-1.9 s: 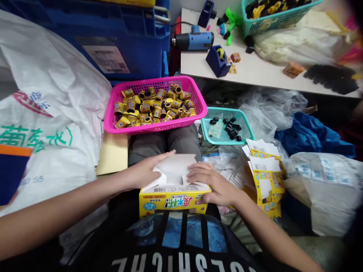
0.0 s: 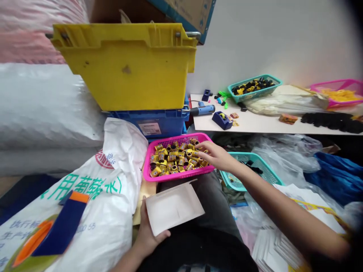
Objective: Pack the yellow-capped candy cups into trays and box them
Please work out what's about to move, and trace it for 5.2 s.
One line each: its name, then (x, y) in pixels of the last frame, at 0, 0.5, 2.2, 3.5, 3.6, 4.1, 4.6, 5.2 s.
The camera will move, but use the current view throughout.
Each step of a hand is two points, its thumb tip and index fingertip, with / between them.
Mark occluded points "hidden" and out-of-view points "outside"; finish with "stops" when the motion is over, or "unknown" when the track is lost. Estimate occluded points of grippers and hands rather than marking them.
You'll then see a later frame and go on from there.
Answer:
yellow cardboard candy box: (173, 206) (169, 204) (166, 205) (160, 207) (161, 205) (163, 206) stops
yellow-capped candy cup: hidden (184, 151) (149, 217) (146, 215) stops
yellow-capped candy cup: hidden hidden (162, 211) (154, 210) stops
left hand: (165, 230)/(144, 199) (160, 224)/(140, 201) (160, 242)/(139, 210) (155, 240)/(137, 209) (156, 240)/(136, 209) (155, 238)/(137, 211) (158, 239)/(136, 209) (157, 236)/(137, 209)
right hand: (197, 155)/(194, 152) (182, 154)/(178, 150) (165, 210)/(163, 208) (167, 206)/(166, 207) (164, 211)/(163, 207) (189, 167)/(184, 168) (172, 202)/(171, 203) (184, 166)/(183, 161)

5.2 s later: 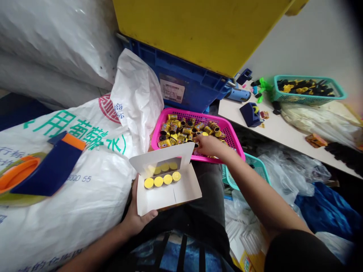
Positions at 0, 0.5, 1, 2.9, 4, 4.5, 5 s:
yellow-capped candy cup: hidden hidden hidden (188, 176) (160, 190) stops
yellow-capped candy cup: hidden hidden hidden hidden (210, 139) (263, 161) (269, 171)
right hand: (199, 149)/(197, 142) (181, 176)/(181, 177) (201, 147)/(199, 138) (191, 192)/(182, 181) (210, 150)/(202, 133) (272, 156)/(263, 155) unknown

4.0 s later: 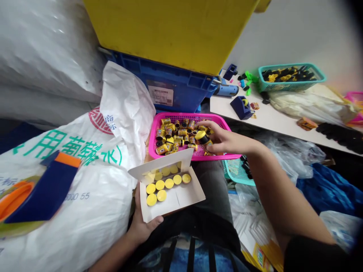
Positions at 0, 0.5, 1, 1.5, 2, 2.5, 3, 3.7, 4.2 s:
yellow-capped candy cup: (202, 138) (255, 152) (263, 161) (269, 167) (179, 192) (175, 194) (170, 192) (170, 193) hidden
left hand: (160, 214)/(135, 183) (158, 211)/(137, 184) (160, 211)/(143, 185) (161, 214)/(138, 181) stops
right hand: (204, 149)/(195, 133) (262, 145)/(254, 146) unknown

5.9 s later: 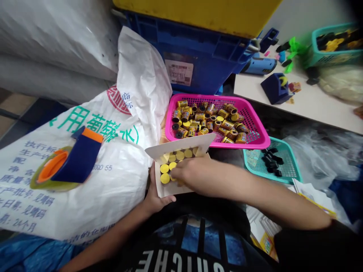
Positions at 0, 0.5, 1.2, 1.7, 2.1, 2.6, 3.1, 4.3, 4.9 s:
yellow-capped candy cup: (175, 178) (166, 188) stops
yellow-capped candy cup: hidden hidden hidden (202, 174) (175, 188) stops
yellow-capped candy cup: hidden hidden hidden hidden hidden hidden hidden (206, 179) (196, 182)
right hand: (187, 185)/(181, 187) (200, 116)/(193, 115) (175, 105)/(179, 103) (209, 179)/(196, 169) (177, 187)/(166, 183) (183, 187)/(177, 189) (193, 119)/(196, 124) (223, 181)/(211, 177) (206, 173)/(203, 178)

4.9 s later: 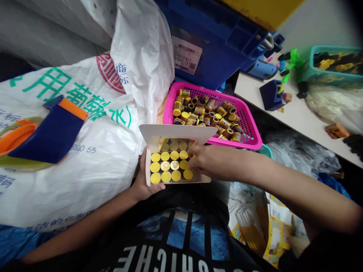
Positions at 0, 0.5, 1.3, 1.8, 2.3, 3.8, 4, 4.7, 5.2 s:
yellow cardboard candy box: (177, 157) (177, 158) (173, 162) (177, 160) (168, 163) (178, 158) (177, 158) (176, 161) (177, 158)
right hand: (200, 167)/(196, 171) (198, 177)/(189, 172) (207, 118)/(199, 122) unknown

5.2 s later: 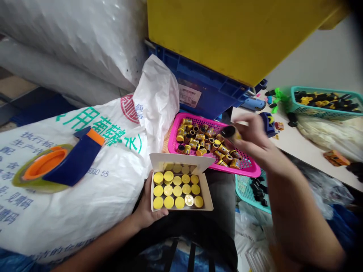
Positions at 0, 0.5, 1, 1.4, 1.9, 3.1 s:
yellow-capped candy cup: (231, 133) (178, 176) stops
yellow-capped candy cup: hidden hidden hidden (189, 148) (212, 176) (188, 177)
right hand: (227, 142)/(221, 127) (180, 181)/(174, 171) (195, 168)/(192, 175) (193, 148)/(186, 146) (216, 184)/(208, 174) (185, 144)/(183, 147)

